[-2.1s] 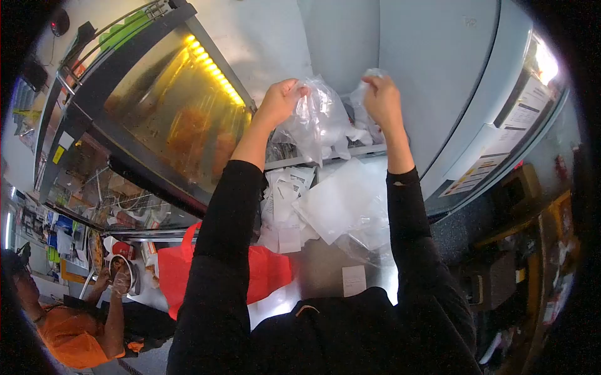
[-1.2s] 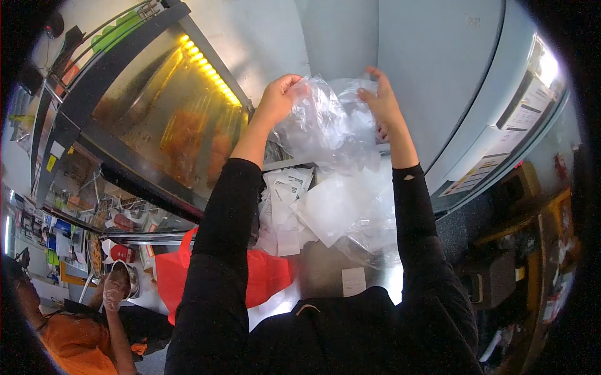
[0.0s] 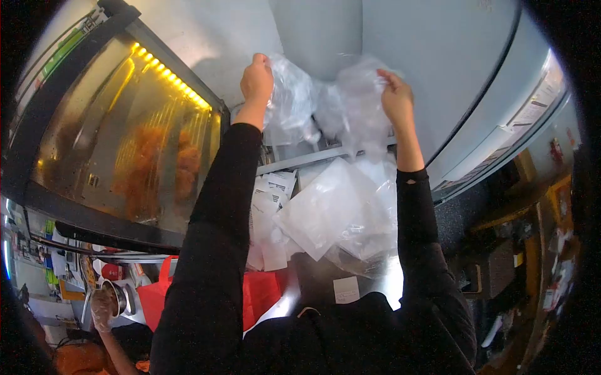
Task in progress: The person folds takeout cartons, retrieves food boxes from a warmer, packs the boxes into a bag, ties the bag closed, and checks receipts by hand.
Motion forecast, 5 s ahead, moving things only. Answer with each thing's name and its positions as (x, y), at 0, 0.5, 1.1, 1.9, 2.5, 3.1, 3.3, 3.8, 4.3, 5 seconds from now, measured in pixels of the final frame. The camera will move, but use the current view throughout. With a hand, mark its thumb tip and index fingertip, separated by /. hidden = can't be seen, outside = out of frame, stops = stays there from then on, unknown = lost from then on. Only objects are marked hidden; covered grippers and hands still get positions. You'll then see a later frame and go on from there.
bunch of clear plastic gloves: (289, 103) (284, 146) (284, 146) (284, 146) (284, 146) (284, 146) hidden hidden hidden hidden
a few clear plastic gloves: (361, 105) (362, 131) (148, 312) (184, 323) (198, 326) hidden hidden hidden hidden hidden
red tote bag: (246, 294) (246, 294) (246, 294) (222, 283) (210, 294) (219, 290) (222, 297) stops
left hand: (265, 67)/(263, 62) (315, 132)/(314, 118) (152, 325)/(112, 310) (192, 352)/(176, 335) (185, 355)/(170, 338) (175, 364)/(153, 342) (131, 325)/(133, 321) (138, 299)/(141, 297) (139, 292)/(141, 288) (148, 305)/(147, 299)
right hand: (385, 82)/(380, 72) (361, 112)/(366, 85) (149, 322)/(123, 278) (222, 324)/(222, 316) (203, 328)/(205, 327) (201, 328)/(199, 320) (132, 349)/(131, 340) (139, 287)/(151, 276) (144, 292)/(141, 283) (150, 302)/(145, 296)

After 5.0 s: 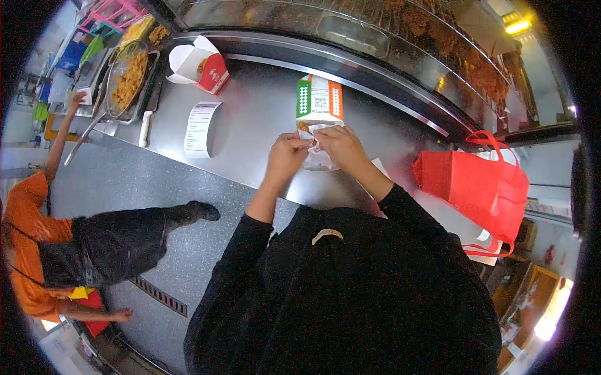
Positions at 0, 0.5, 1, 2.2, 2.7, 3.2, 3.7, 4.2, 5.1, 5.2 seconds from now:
white and orange clamshell food box: (319, 122) (315, 123) (314, 155) (310, 156) (310, 149) (321, 136) (314, 136) (306, 138) stops
left hand: (303, 150)/(311, 141) (300, 107)/(291, 103) (285, 154)/(291, 133) (321, 191)/(302, 160) (323, 172)/(303, 150) (321, 163)/(325, 123) (322, 165)/(317, 120) (463, 250)/(459, 238) (484, 215)/(479, 214) (485, 214)/(480, 212)
right hand: (321, 148)/(316, 135) (322, 154)/(316, 144) (330, 162)/(339, 150) (336, 176)/(325, 165) (339, 173)/(324, 167) (328, 140)/(341, 118) (377, 244)/(372, 228) (489, 230)/(494, 224) (482, 231)/(484, 226) (483, 234)/(485, 231)

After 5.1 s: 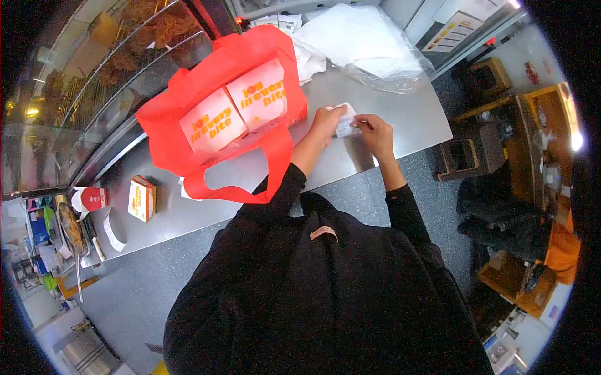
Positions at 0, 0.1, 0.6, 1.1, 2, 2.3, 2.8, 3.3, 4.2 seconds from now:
red tote bag: (225, 108) (225, 108) (225, 108) (225, 108) (225, 108) (225, 108) (225, 108) (256, 123) (248, 107)
white and orange clamshell food box: (142, 198) (142, 198) (142, 198) (141, 192) (127, 197) (131, 197) (118, 206) (250, 107) (248, 81)
small white order label: (346, 119) (347, 118) (347, 102) (377, 92) (116, 202) (114, 208) (108, 221) (250, 117) hidden
left hand: (346, 106)/(344, 109) (345, 103)/(345, 105) (320, 170)/(316, 161) (152, 209)/(134, 184) (127, 209)/(125, 178) (131, 207)/(126, 180) (117, 226)/(115, 183) (226, 123)/(266, 80) (84, 223)/(83, 222)
right hand: (360, 123)/(357, 116) (362, 125)/(361, 120) (349, 107)/(363, 97) (331, 97)/(329, 59) (125, 202)/(120, 185) (133, 195)/(130, 182) (122, 214)/(110, 202) (306, 107)/(304, 87) (134, 272)/(119, 260)

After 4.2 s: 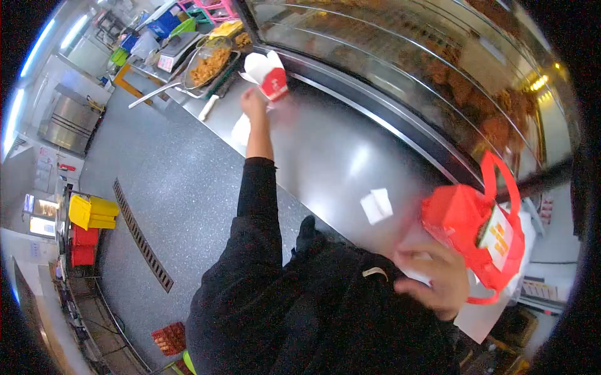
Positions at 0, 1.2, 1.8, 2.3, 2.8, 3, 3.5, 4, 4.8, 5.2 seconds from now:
red folding takeout carton: (269, 78) (320, 129) (320, 133) (326, 138) (327, 143) (329, 139) (337, 142) (331, 139) (319, 138) (323, 141)
left hand: (256, 89)/(254, 86) (290, 109)/(306, 109) (312, 105)/(322, 103) (314, 114)/(325, 108) (315, 132)/(323, 121) (311, 135)/(323, 123) (324, 145)/(334, 124) (320, 132)/(322, 118) (310, 138)/(309, 127) (317, 138)/(318, 131)
right hand: (400, 286)/(401, 262) (338, 118)/(338, 115) (322, 135)/(344, 116) (336, 114)/(344, 115) (321, 148)/(328, 125) (326, 149)/(341, 129) (338, 147)/(344, 128) (332, 151)/(337, 140) (331, 139)/(330, 125) (331, 143)/(331, 125)

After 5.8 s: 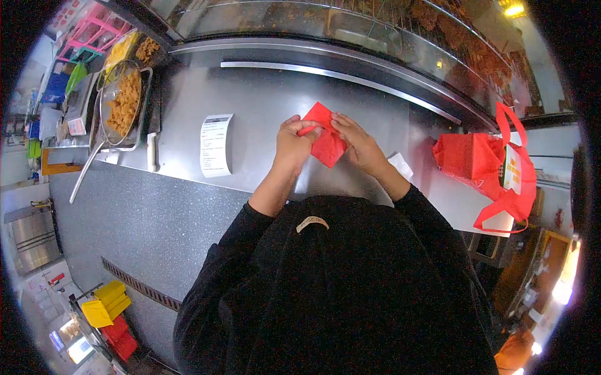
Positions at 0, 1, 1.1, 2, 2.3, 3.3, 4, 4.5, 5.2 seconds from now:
red tote bag: (486, 169) (486, 169) (486, 169) (486, 169) (486, 169) (484, 161) (490, 158) (498, 162) (501, 165)
red folding takeout carton: (324, 135) (324, 135) (324, 135) (324, 132) (321, 131) (533, 166) (515, 163) hidden hidden
left hand: (319, 132)/(317, 125) (318, 128)/(317, 125) (317, 128)/(317, 125) (319, 127)/(306, 114) (320, 126)/(304, 113) (492, 133)/(497, 119) (502, 140)/(507, 130) (514, 157)/(521, 144) (390, 175)/(394, 170)
right hand: (343, 138)/(333, 121) (341, 138)/(333, 122) (340, 138)/(331, 122) (334, 131)/(333, 127) (325, 154)/(336, 114) (543, 181)/(552, 167) (521, 176)/(540, 166) (506, 152)/(521, 148) (404, 180)/(401, 170)

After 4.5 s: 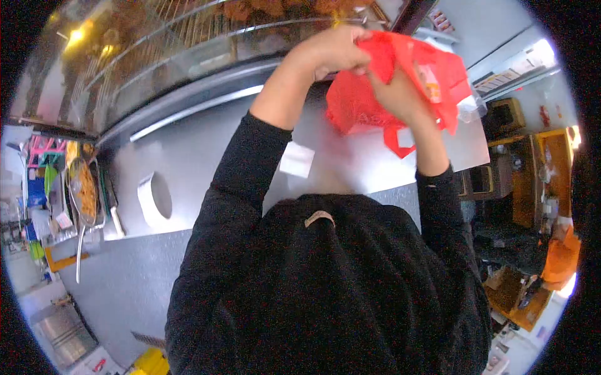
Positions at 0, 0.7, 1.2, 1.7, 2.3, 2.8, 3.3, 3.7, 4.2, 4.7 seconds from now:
creased white sticker paper: (297, 159) (298, 153) (284, 150) (288, 161) stops
sliding glass warmer door: (277, 28) (277, 28) (277, 28) outside (137, 14) (135, 10) (138, 1) outside outside outside
brown kraft food box: outside outside outside outside outside outside outside (517, 70) (519, 92) (482, 66)
left hand: (371, 65)/(383, 45) (285, 165)/(289, 158) (273, 152)/(261, 143) (246, 86)/(237, 63) outside (217, 3)/outside outside outside (419, 2)/outside (427, 30)/(429, 32)
right hand: (367, 68)/(398, 51) (308, 162)/(300, 154) outside outside (281, 140)/(290, 132) outside outside (528, 90)/(548, 77) (528, 111)/(544, 96) (501, 86)/(509, 66)

